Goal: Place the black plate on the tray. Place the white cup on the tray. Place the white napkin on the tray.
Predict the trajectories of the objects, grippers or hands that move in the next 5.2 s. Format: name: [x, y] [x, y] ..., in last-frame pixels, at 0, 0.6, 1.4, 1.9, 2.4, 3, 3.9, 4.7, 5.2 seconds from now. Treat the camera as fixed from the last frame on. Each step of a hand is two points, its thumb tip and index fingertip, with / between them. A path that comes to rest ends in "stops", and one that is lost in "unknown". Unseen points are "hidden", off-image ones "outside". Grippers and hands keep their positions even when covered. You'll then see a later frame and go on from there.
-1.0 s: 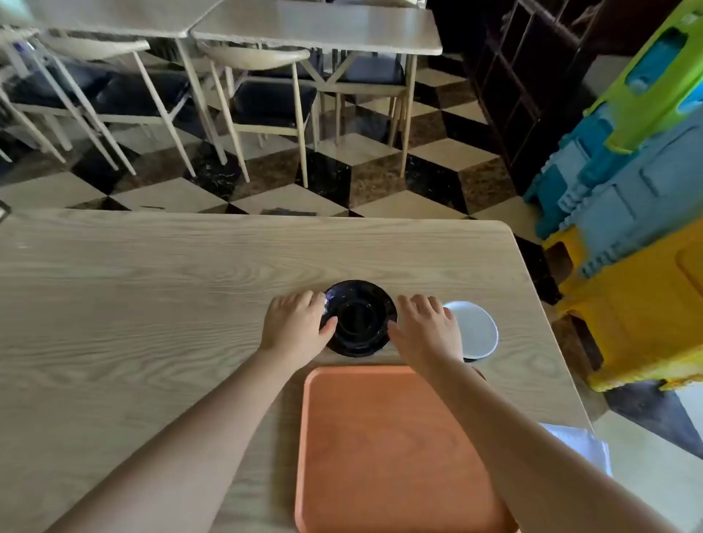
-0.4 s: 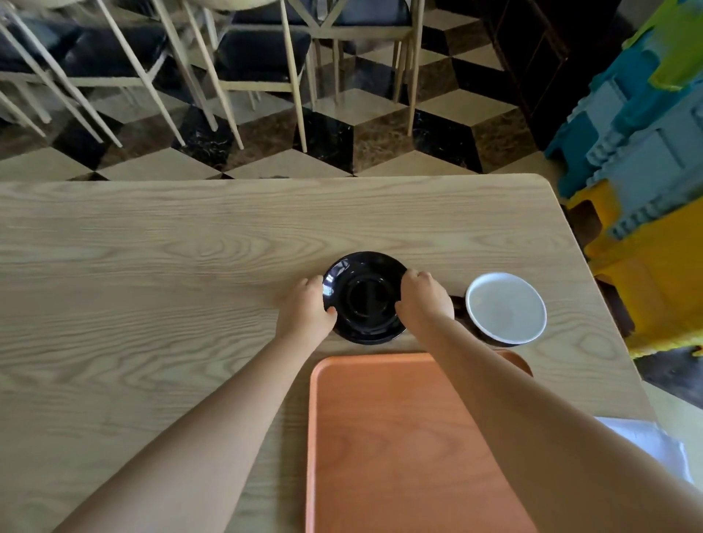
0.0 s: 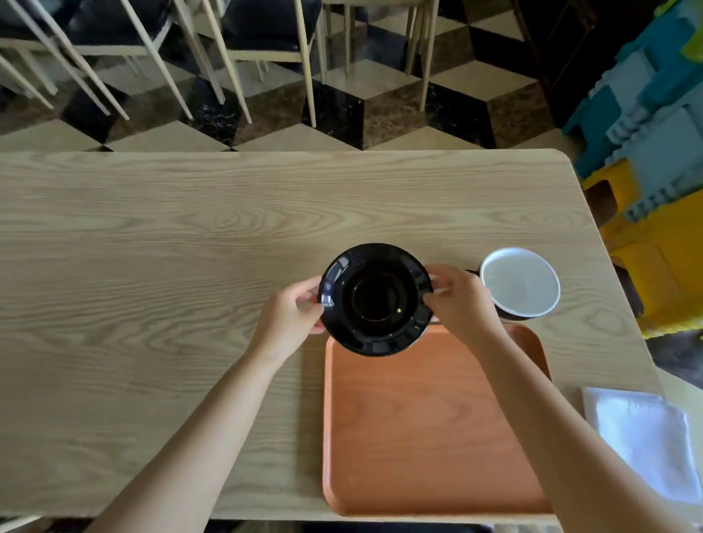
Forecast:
black plate: [376, 299] [383, 383] [381, 385] [389, 388] stops
white cup with black exterior: [518, 284] [518, 284] [518, 284] [518, 284] [518, 285] [545, 329] [513, 346] stops
folded white napkin: [645, 442] [645, 442] [645, 442] [645, 442] [645, 442] [645, 442] [645, 442] [645, 442] [657, 451]
left hand: [316, 306]/[323, 273] [325, 386]/[331, 345] [325, 374]/[328, 346] [491, 285]/[471, 249] [492, 294]/[487, 252] [495, 320]/[514, 299] [474, 348]/[482, 330] [639, 490]/[612, 453] [617, 444]/[636, 468]
right hand: [430, 299]/[414, 272] [436, 388]/[422, 350] [435, 373]/[432, 352] [549, 290]/[560, 249] [552, 297]/[541, 258] [583, 345]/[572, 301] [550, 356]/[538, 317] [661, 498]/[665, 467] [662, 489]/[656, 463]

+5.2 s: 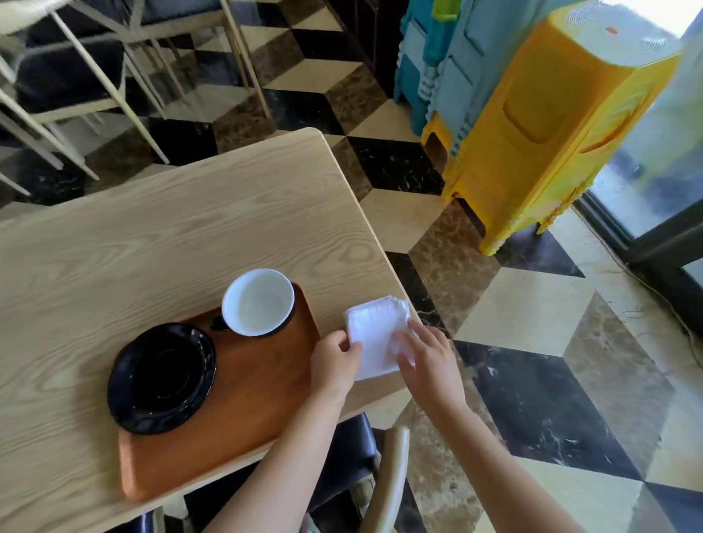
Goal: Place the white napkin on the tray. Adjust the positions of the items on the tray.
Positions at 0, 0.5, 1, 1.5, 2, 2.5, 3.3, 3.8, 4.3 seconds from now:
black plate: [161, 377] [161, 377] [161, 377] [161, 377] [161, 377] [161, 377] [172, 399] stops
folded white napkin: [379, 336] [356, 360] [279, 377] [286, 384] [283, 388] stops
left hand: [355, 344]/[356, 356] [326, 366]/[337, 353] [250, 396]/[239, 381] [273, 420]/[266, 383] [272, 426]/[270, 387] [191, 441]/[185, 400] [141, 501]/[144, 451] [136, 445]/[141, 420] [229, 310]/[224, 302]
right hand: [406, 362]/[398, 346] [384, 345]/[375, 339] [314, 370]/[307, 336] [326, 399]/[310, 375] [311, 397]/[297, 374] [233, 406]/[229, 377] [208, 453]/[211, 424] [207, 397]/[213, 385] [292, 288]/[293, 280]

